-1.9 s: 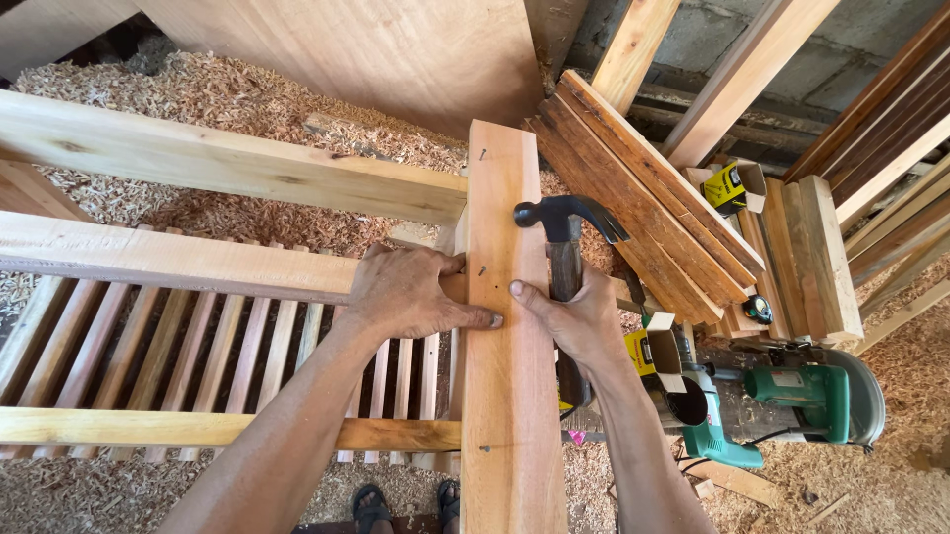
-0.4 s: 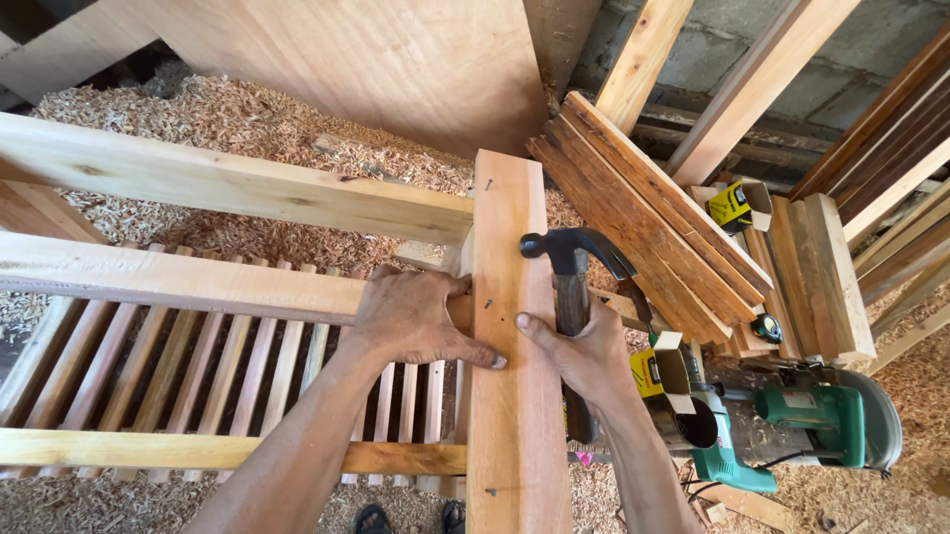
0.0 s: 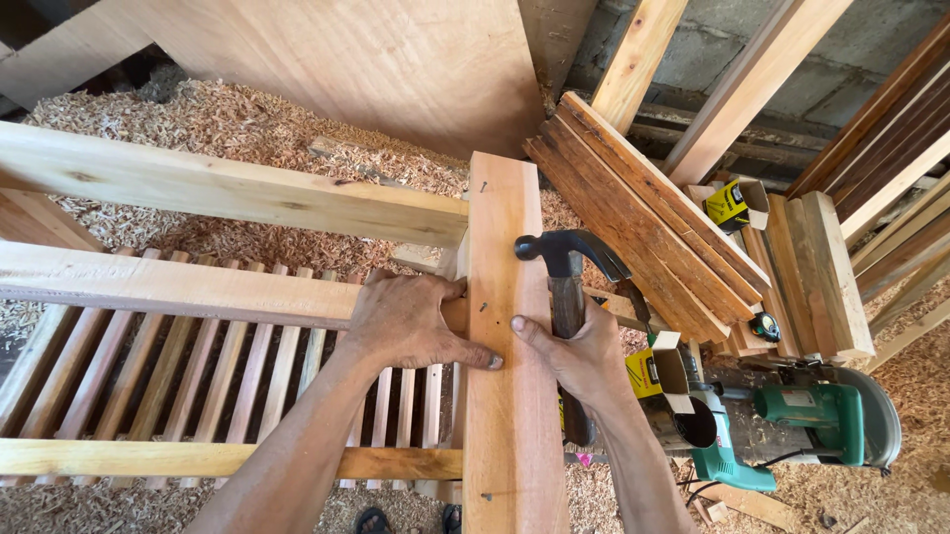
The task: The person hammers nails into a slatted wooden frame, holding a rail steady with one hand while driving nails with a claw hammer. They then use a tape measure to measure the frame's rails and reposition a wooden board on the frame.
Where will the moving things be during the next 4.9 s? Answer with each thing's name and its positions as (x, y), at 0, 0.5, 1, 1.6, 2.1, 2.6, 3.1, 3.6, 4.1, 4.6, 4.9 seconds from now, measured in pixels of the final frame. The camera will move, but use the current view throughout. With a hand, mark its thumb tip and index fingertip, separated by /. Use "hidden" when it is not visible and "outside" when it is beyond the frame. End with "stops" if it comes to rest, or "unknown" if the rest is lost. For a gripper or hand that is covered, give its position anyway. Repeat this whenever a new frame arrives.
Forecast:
claw hammer: (566, 298) (565, 299) (564, 299) (565, 298) (563, 296) (546, 264) (513, 254) (510, 275) stops
yellow and black tape measure: hidden hidden hidden hidden hidden (580, 404) (580, 404) (580, 404) (572, 391) (582, 380) (624, 354)
left hand: (494, 382)/(458, 297) (493, 385)/(458, 303) (493, 381)/(456, 293) (490, 378)/(453, 296) (499, 374)/(455, 316) (495, 365)/(452, 309) (491, 361)/(456, 328) (465, 354)/(414, 317) (461, 352)/(417, 315) (469, 345)/(417, 317) (472, 346)/(416, 315)
right hand: (515, 323)/(538, 320) (515, 325)/(537, 324) (515, 322)/(534, 316) (515, 322)/(536, 319) (513, 318)/(541, 320) (540, 277)/(549, 250) (510, 274)/(517, 235) (558, 344)/(562, 333) (547, 373)/(581, 345) (554, 365)/(578, 350) (626, 317)/(606, 316)

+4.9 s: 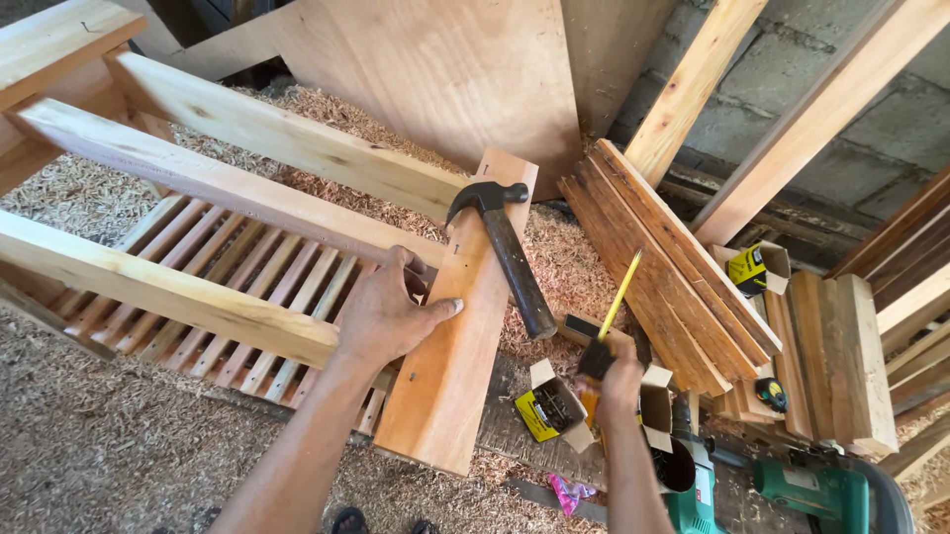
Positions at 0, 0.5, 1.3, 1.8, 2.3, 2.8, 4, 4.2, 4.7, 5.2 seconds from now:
yellow and black tape measure: (598, 357) (586, 349) (562, 333) (538, 345) (542, 338) (522, 300) (617, 313) (605, 294) (561, 268) (580, 297)
left hand: (455, 308)/(414, 273) (460, 305)/(418, 267) (464, 305)/(437, 263) (451, 300)/(444, 275) (449, 300)/(439, 271) (454, 257)/(453, 252) (210, 144)/(219, 159) (179, 149)/(188, 162) (130, 154)/(133, 167) (102, 174)/(110, 189)
right hand: (617, 340)/(600, 339) (585, 315)/(588, 307) (539, 319)/(555, 300) (524, 321)/(524, 310) (557, 301)/(548, 303) (512, 283)/(510, 281) (616, 322)/(619, 317) (607, 309)/(614, 306) (581, 305)/(589, 303) (557, 309)/(563, 316)

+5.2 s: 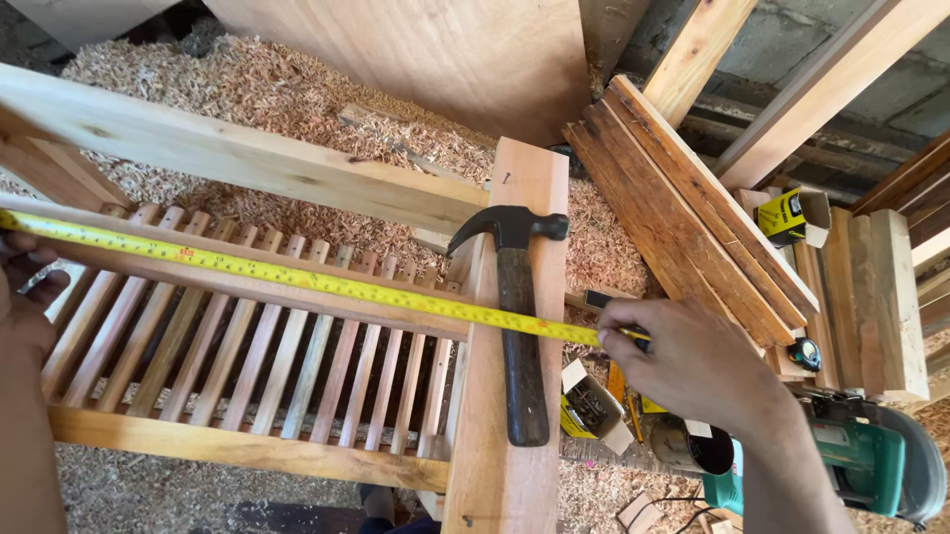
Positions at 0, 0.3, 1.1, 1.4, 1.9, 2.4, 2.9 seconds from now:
yellow and black tape measure: (641, 346) (652, 360) (666, 377) (623, 372) (587, 346) (600, 291) (561, 238)
left hand: (1, 213)/(19, 231) (45, 226)/(82, 243) (463, 213)/(401, 163) (311, 68)/(266, 28) (468, 198)/(468, 241) (476, 356)/(429, 314) (497, 357)/(461, 341)
right hand: (603, 341)/(606, 341) (614, 355)/(616, 344) (643, 371)/(637, 378) (591, 349)/(582, 352) (581, 306)/(561, 307) (566, 299)/(562, 267) (528, 227)/(498, 228)

